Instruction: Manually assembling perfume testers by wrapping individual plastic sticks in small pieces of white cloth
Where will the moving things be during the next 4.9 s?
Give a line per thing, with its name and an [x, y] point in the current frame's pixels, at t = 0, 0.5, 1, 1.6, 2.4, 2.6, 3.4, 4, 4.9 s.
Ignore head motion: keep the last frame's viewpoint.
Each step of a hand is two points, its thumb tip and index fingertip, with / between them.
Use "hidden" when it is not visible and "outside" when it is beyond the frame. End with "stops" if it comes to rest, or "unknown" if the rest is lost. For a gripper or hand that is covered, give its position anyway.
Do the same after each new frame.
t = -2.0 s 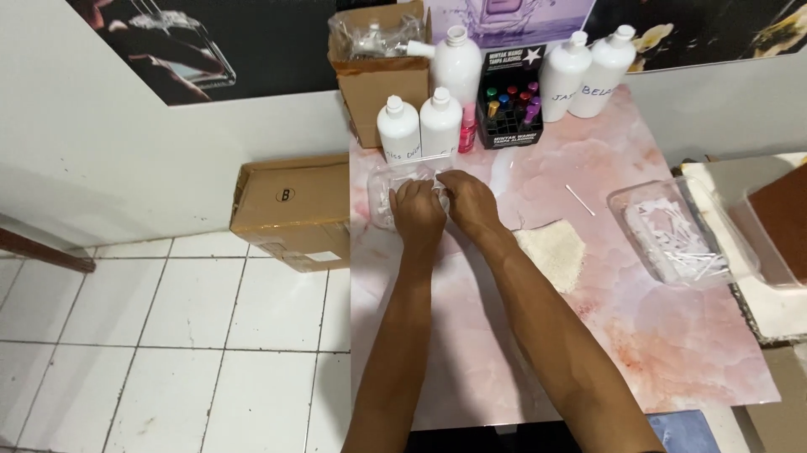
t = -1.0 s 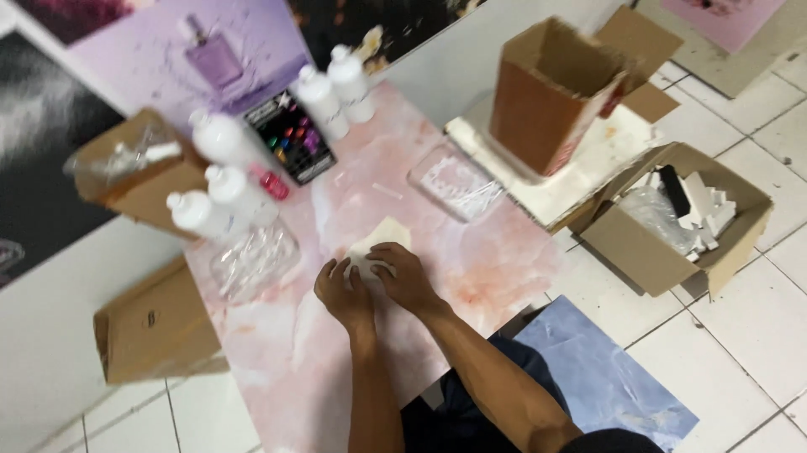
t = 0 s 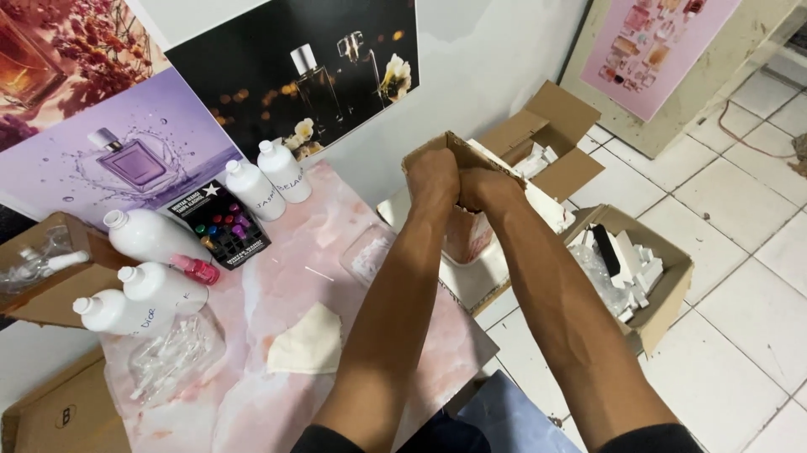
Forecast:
small white cloth: [306, 342] [306, 342] [306, 342] [306, 342] [306, 342] [306, 342] [306, 342] [298, 338] [276, 336]
small clear vial: hidden hidden hidden hidden hidden [448, 153] [269, 360] [261, 391] [308, 377]
left hand: [443, 178]/[446, 179] [449, 174]/[448, 177] [450, 163]/[449, 169] [452, 154]/[448, 165] [440, 133]/[447, 134] [448, 158]/[439, 145] [276, 358]/[264, 348] [269, 389]/[252, 380] [317, 374]/[303, 363]
right hand: [463, 202]/[464, 196] [455, 189]/[458, 180] [479, 209]/[476, 201] [444, 201]/[440, 196] [454, 158]/[448, 141] [463, 161]/[458, 138] [270, 362]/[267, 355] [309, 326]/[312, 326] [291, 325]/[292, 326]

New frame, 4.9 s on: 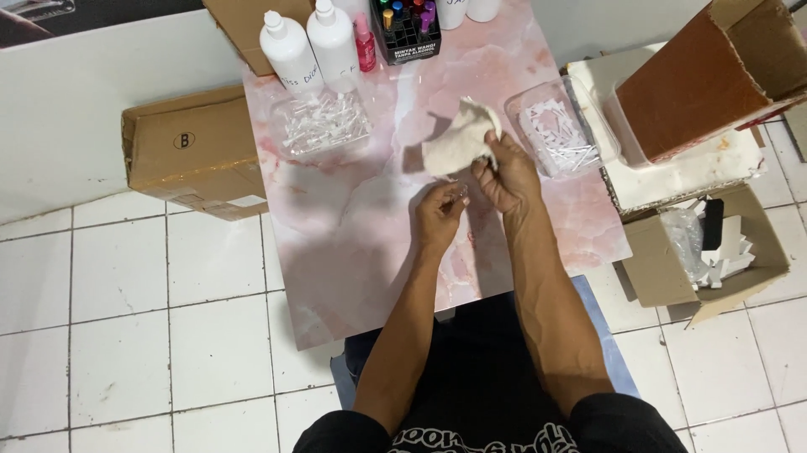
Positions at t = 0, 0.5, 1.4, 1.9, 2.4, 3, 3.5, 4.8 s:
small white cloth: [459, 140] [465, 161] [444, 167] [445, 169] [446, 170] [446, 167] [446, 174] [444, 179]
small clear vial: [456, 195] [446, 186] [438, 190] [437, 195] [440, 190] [441, 191] hidden hidden
left hand: [466, 196]/[459, 180] [449, 191]/[442, 174] [441, 195]/[443, 180] [438, 199]/[442, 182] [435, 187]/[436, 169] [443, 191]/[439, 177] [446, 204]/[442, 187] [437, 193]/[437, 193]
right hand: [489, 133]/[487, 136] [455, 189]/[449, 179] [451, 167]/[453, 182] [441, 176]/[445, 180] [447, 190]/[442, 184] [450, 183]/[446, 187] [446, 185]/[446, 184] [444, 196]/[447, 178]

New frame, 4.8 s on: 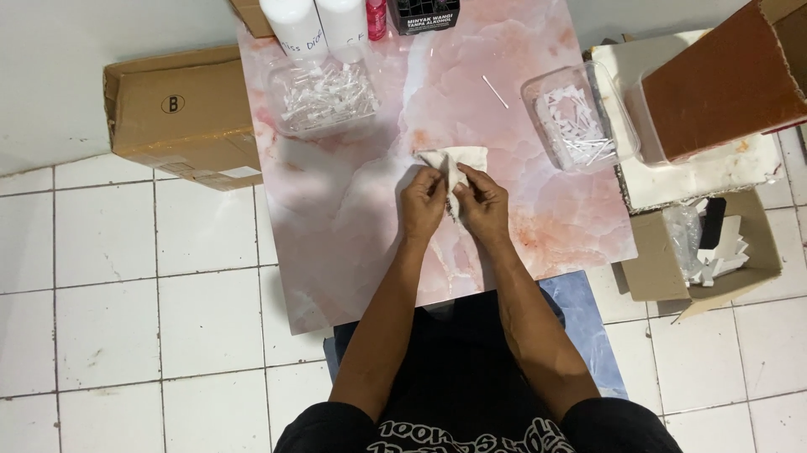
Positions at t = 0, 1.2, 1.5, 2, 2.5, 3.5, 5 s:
small white cloth: [454, 165] [460, 185] [458, 182] [458, 162] [460, 161] [460, 168] [448, 172]
small clear vial: hidden hidden hidden hidden [455, 181] [439, 176] hidden
left hand: [445, 180]/[445, 179] [446, 163]/[447, 189] [448, 166]/[446, 190] [455, 180]/[452, 168] [450, 184]/[455, 167] [440, 175]/[441, 161] [441, 183]/[447, 179]
right hand: [453, 184]/[458, 165] [452, 192]/[457, 176] [463, 181]/[457, 176] [456, 184]/[460, 170] [467, 176]/[465, 169] [477, 164]/[465, 172] [451, 175]/[448, 171]

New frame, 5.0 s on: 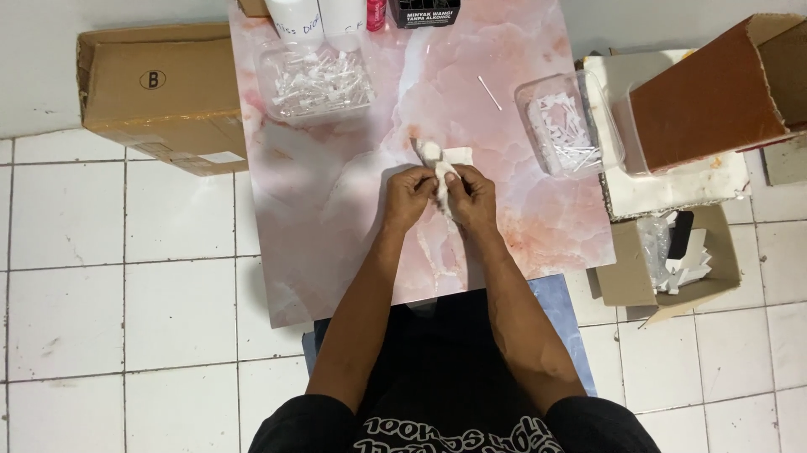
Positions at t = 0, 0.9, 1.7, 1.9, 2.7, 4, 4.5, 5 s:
small white cloth: [443, 167] [448, 162] [459, 157] [447, 155] [443, 163] [449, 158] [444, 166] [480, 152]
left hand: [434, 178]/[441, 174] [436, 174]/[435, 162] [441, 176]/[437, 159] [439, 181]/[443, 167] [445, 174]/[439, 174] [438, 170]/[438, 159] [439, 165]/[435, 178] [422, 159]/[426, 178]
right hand: [447, 170]/[443, 166] [447, 173]/[449, 161] [466, 168]/[465, 165] [436, 182]/[443, 167] [451, 170]/[444, 171] [440, 179]/[440, 174] [440, 186]/[439, 187] [509, 151]/[495, 171]

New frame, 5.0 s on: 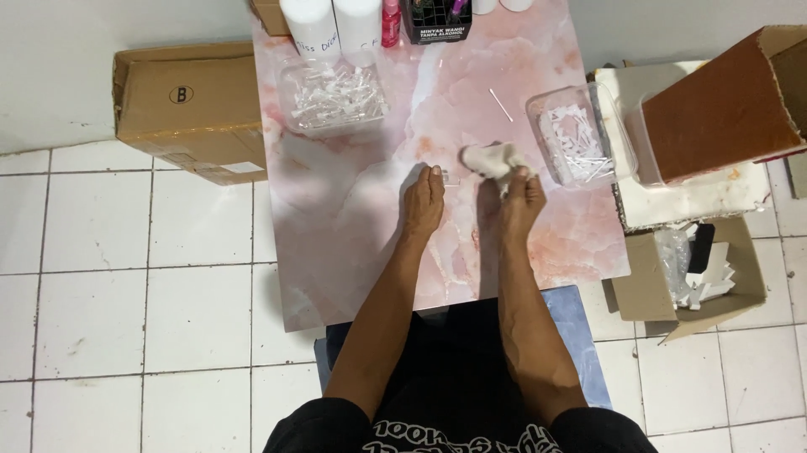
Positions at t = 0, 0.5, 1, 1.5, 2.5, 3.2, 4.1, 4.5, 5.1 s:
small white cloth: [492, 160] [435, 175] [444, 170] [450, 164] [449, 168] [448, 163] [460, 224] stops
white cotton swab stick: [501, 104] [501, 104] [501, 104] [501, 104] [501, 104] [501, 104] [505, 100] [487, 148] [471, 174]
left hand: [435, 167]/[439, 186] [437, 176]/[437, 191] [436, 168]/[438, 190] [451, 178]/[450, 170] [449, 191]/[454, 177] [447, 174]/[441, 163] [454, 177]/[457, 164] stops
right hand: [521, 159]/[507, 179] [448, 183]/[448, 168] [442, 188]/[452, 165] [450, 179]/[455, 165] [460, 164]/[462, 177] [450, 177]/[448, 169] [506, 122]/[512, 106] [496, 147]/[498, 152] [485, 172]/[484, 177]

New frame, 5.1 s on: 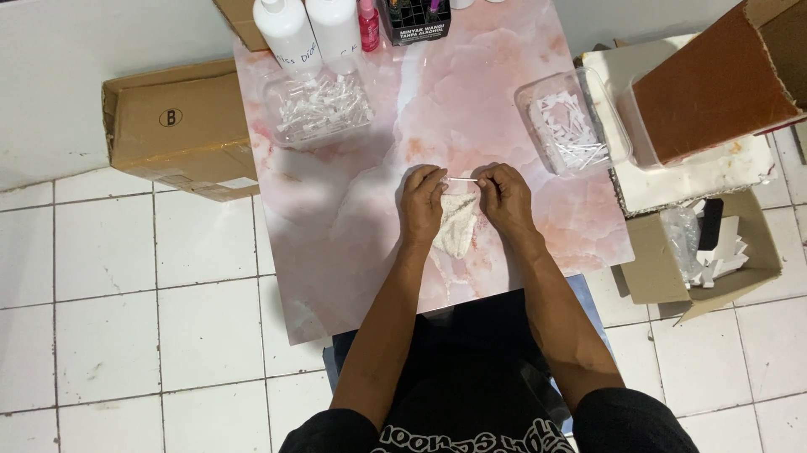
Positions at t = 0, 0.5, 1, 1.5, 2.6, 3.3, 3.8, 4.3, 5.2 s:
white cotton swab stick: [463, 179] [458, 180] [457, 183] [459, 182] [458, 186] [463, 189] [446, 184] stops
left hand: [446, 182]/[446, 168] [446, 186]/[446, 168] [451, 179]/[447, 173] [451, 189]/[451, 173] [448, 182]/[444, 165] [454, 178]/[443, 185] [447, 186]/[442, 170] [442, 176]/[444, 179] [442, 191]/[440, 160]
right hand: [477, 176]/[476, 181] [468, 179]/[467, 177] [463, 187]/[462, 187] [463, 184]/[464, 184] [462, 189]/[459, 191] [461, 190]/[459, 184] [456, 192]/[456, 191] [466, 183]/[458, 183] [457, 195]/[454, 191]

